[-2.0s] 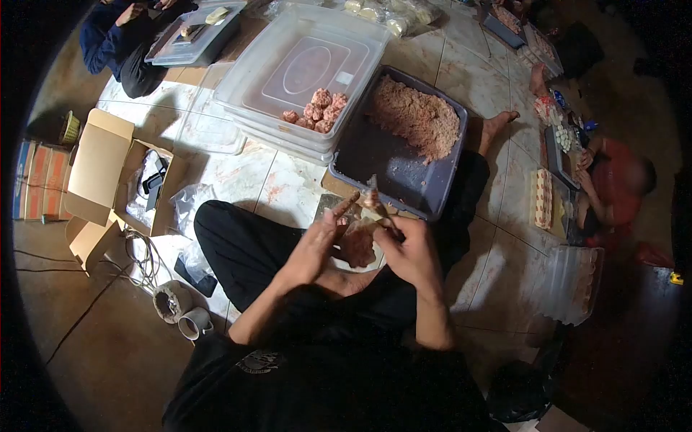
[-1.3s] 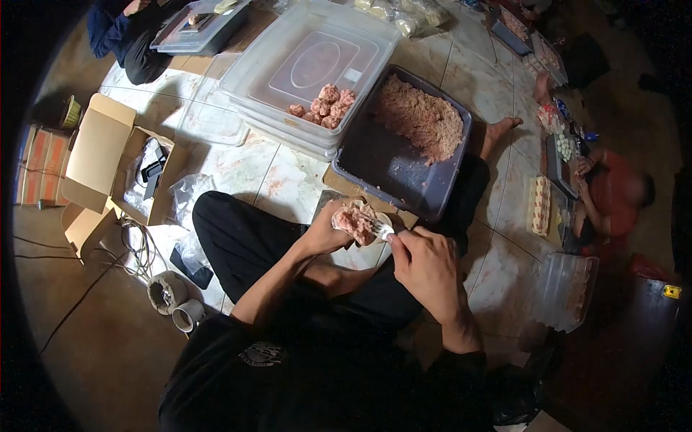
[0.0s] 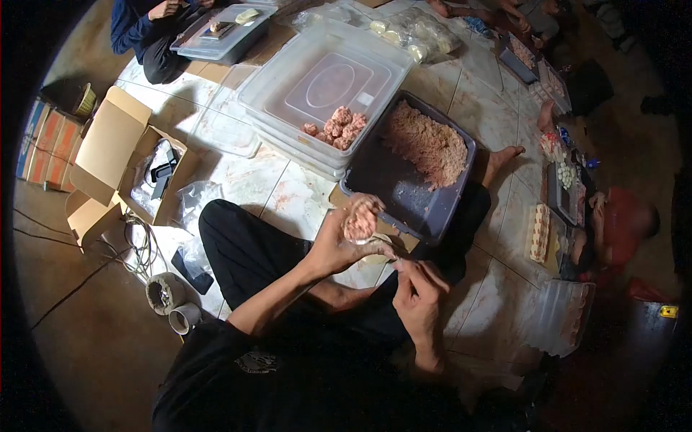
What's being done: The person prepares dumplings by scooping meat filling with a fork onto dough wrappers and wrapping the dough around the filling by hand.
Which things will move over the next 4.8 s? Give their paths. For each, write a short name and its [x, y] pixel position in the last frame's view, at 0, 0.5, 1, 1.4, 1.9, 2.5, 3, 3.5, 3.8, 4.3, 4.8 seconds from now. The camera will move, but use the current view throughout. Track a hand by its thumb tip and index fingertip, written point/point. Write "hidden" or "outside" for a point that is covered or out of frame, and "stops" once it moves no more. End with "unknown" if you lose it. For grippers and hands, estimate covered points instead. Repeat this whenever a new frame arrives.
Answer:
blue-handled fork: [394, 257] [400, 258] [426, 246] [371, 249] [425, 215] [423, 232] [436, 238] [451, 206] [428, 202] [421, 195] [421, 195]
meat dumpling: [360, 222] [353, 234] [343, 222] [357, 220] [338, 215] [344, 232] [329, 238] [316, 246] [309, 247] [297, 219] [336, 231]
left hand: [390, 244]/[377, 210] [381, 258]/[365, 233] [368, 241]/[351, 229] [360, 223]/[353, 216] [363, 236]/[352, 229] [361, 240]/[354, 235] [354, 252]/[343, 239] [343, 244]/[324, 250] [346, 240]/[325, 238] [329, 231]/[311, 230] [330, 242]/[338, 226]
right hand: [413, 266]/[410, 258] [409, 272]/[404, 268] [429, 257]/[431, 253] [381, 256]/[387, 260] [429, 219]/[431, 226] [420, 243]/[420, 242] [445, 251]/[445, 250] [455, 212]/[454, 211] [435, 207]/[435, 205] [343, 247]/[333, 239] [349, 230]/[348, 216]

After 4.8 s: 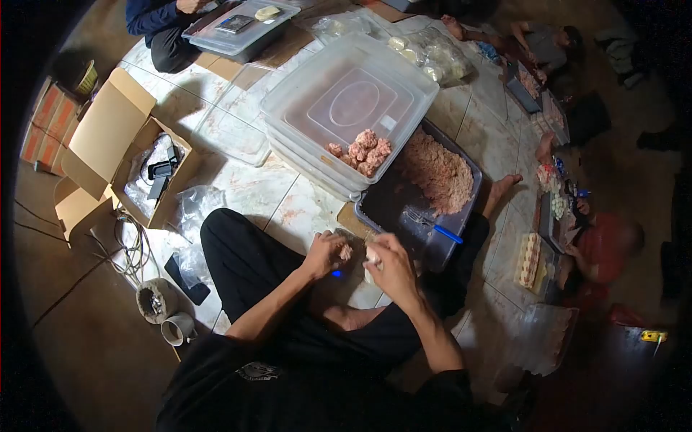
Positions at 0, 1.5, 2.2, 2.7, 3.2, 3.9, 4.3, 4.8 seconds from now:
blue-handled fork: [434, 226] [434, 226] [424, 224] [419, 224] [440, 196] hidden hidden [419, 206]
meat dumpling: hidden hidden hidden hidden hidden hidden [384, 273] [340, 235]
left hand: [337, 263]/[346, 247] [307, 220]/[310, 229] [316, 221]/[315, 231] [380, 285]/[382, 281] [387, 268]/[389, 267] [373, 300]/[388, 288] [376, 270]/[381, 271] [333, 221]/[343, 222]
right hand: [366, 258]/[366, 243] [350, 231]/[349, 218] [330, 121]/[347, 129] [426, 224]/[426, 227] [440, 207]/[443, 208] [418, 209]/[419, 211] [421, 208]/[420, 209] [426, 220]/[424, 214]

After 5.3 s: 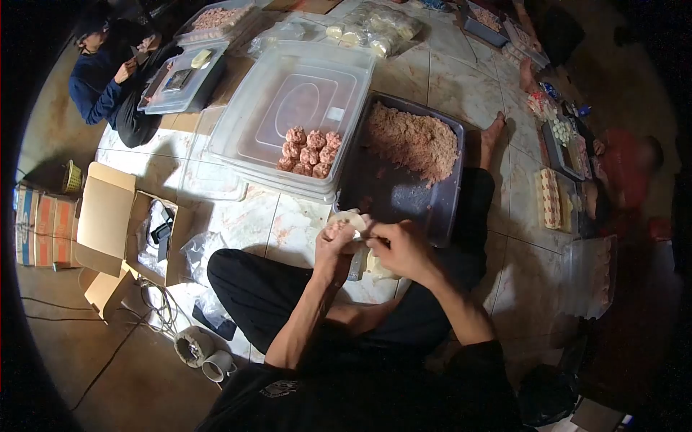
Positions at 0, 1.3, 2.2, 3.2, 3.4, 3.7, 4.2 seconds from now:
blue-handled fork: [365, 238] [349, 238] [380, 211] [385, 254] [375, 272] [373, 268] [394, 254]
meat dumpling: [346, 226] [327, 227] [353, 251] [340, 241] [345, 253] [343, 247] [315, 242]
left hand: [349, 221]/[355, 214] [293, 216]/[336, 209] [313, 217]/[357, 222] [372, 262]/[348, 222] [374, 262]/[358, 241] [383, 259]/[358, 242] [354, 243]/[329, 237]
right hand: [371, 241]/[371, 235] [368, 249]/[368, 245] [370, 231]/[372, 238] [400, 262]/[399, 256] [380, 271]/[378, 267] [384, 272]/[382, 268] [408, 258]/[414, 259]

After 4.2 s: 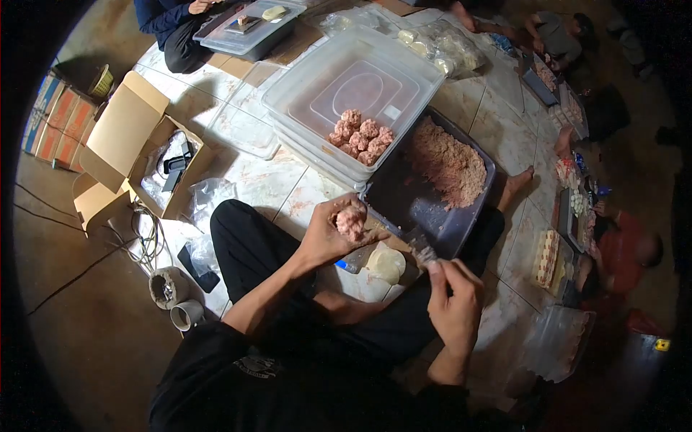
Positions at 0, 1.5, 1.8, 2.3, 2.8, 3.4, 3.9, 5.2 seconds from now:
blue-handled fork: [426, 255] [398, 246] [404, 240] [392, 260] [419, 207] [455, 191] [431, 192] [417, 176]
meat dumpling: [350, 221] [372, 226] [364, 231] [349, 240] hidden hidden [350, 248] [350, 248]
meat dumpling: hidden hidden hidden hidden [368, 240] [353, 234] [344, 214] [343, 215]
left hand: [385, 235]/[363, 222] [385, 247]/[382, 232] [384, 241]/[370, 233] [353, 252]/[354, 238] [361, 210]/[380, 225] [355, 229]/[361, 229] [350, 204]/[356, 201] [331, 194]/[355, 204]
right hand: [433, 264]/[435, 266] [413, 255]/[415, 262] [410, 250]/[420, 253] [391, 265]/[395, 262] [427, 231]/[424, 225] [454, 195]/[456, 200] [437, 204]/[436, 206] [423, 186]/[426, 182]

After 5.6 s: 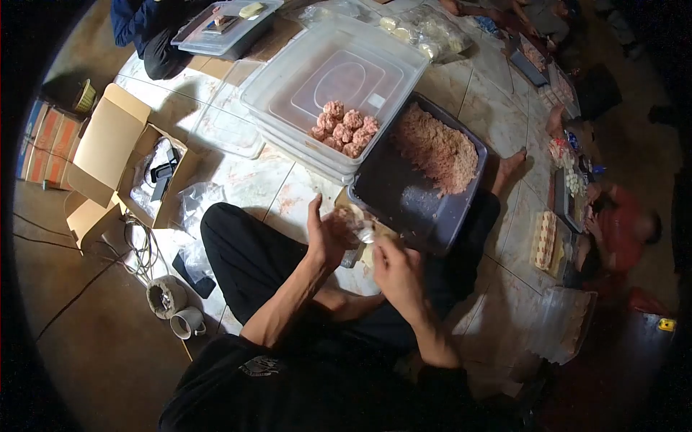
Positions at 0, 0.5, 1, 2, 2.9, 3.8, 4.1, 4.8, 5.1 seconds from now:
blue-handled fork: [365, 234] [365, 237] [386, 229] [387, 243] [411, 242] [372, 251] [427, 234] [402, 214] [402, 214]
meat dumpling: [343, 224] [343, 229] [333, 222] [362, 231] [358, 227] [355, 235] [347, 236] [309, 221] [307, 240]
left hand: [316, 197]/[345, 212] [307, 201]/[352, 215] [306, 196]/[346, 207] [386, 244]/[374, 227] [386, 249]/[365, 227] [374, 241]/[367, 221] [370, 249]/[357, 236] [335, 231]/[309, 238] [336, 241]/[319, 246]
right hand: [376, 248]/[378, 245] [373, 250]/[376, 246] [389, 240]/[394, 230] [395, 257]/[390, 255] [418, 259]/[415, 258] [381, 259]/[391, 266] [436, 242]/[437, 245] [348, 237]/[353, 228] [335, 242]/[336, 244]

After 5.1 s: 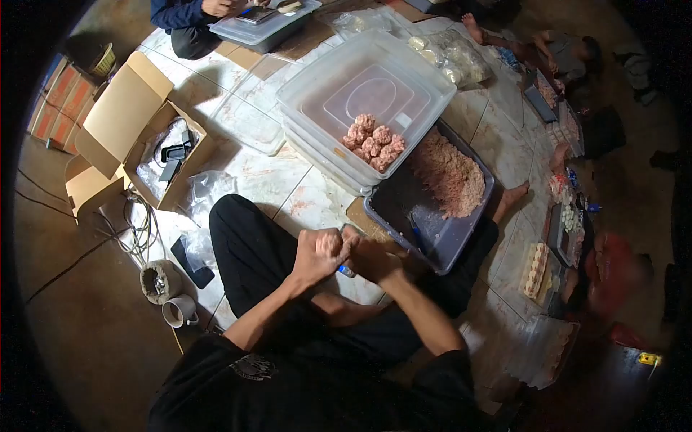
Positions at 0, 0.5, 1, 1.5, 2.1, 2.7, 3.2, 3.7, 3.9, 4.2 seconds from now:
meat dumpling: hidden [318, 118] [334, 132] stops
meat dumpling: [328, 245] [301, 237] [356, 245] [351, 246] [344, 236] [332, 180] [321, 121] stops
round dough wrapper: hidden hidden hidden hidden hidden [385, 260] [369, 232] [375, 221] stops
left hand: [356, 249]/[338, 252] [337, 233]/[319, 238] [358, 243]/[352, 202] [324, 215]/[323, 220] [384, 301]/[385, 294] [387, 284]/[398, 272] [373, 224]/[376, 221] [378, 211]/[387, 214] stops
right hand: [347, 250]/[348, 252] [320, 121]/[328, 119] [355, 263]/[343, 221] [369, 264]/[374, 245] [347, 256]/[341, 245] [275, 98]/[321, 113] [410, 217]/[426, 209] [435, 166]/[429, 168] [441, 162]/[436, 165] [434, 157]/[433, 161]

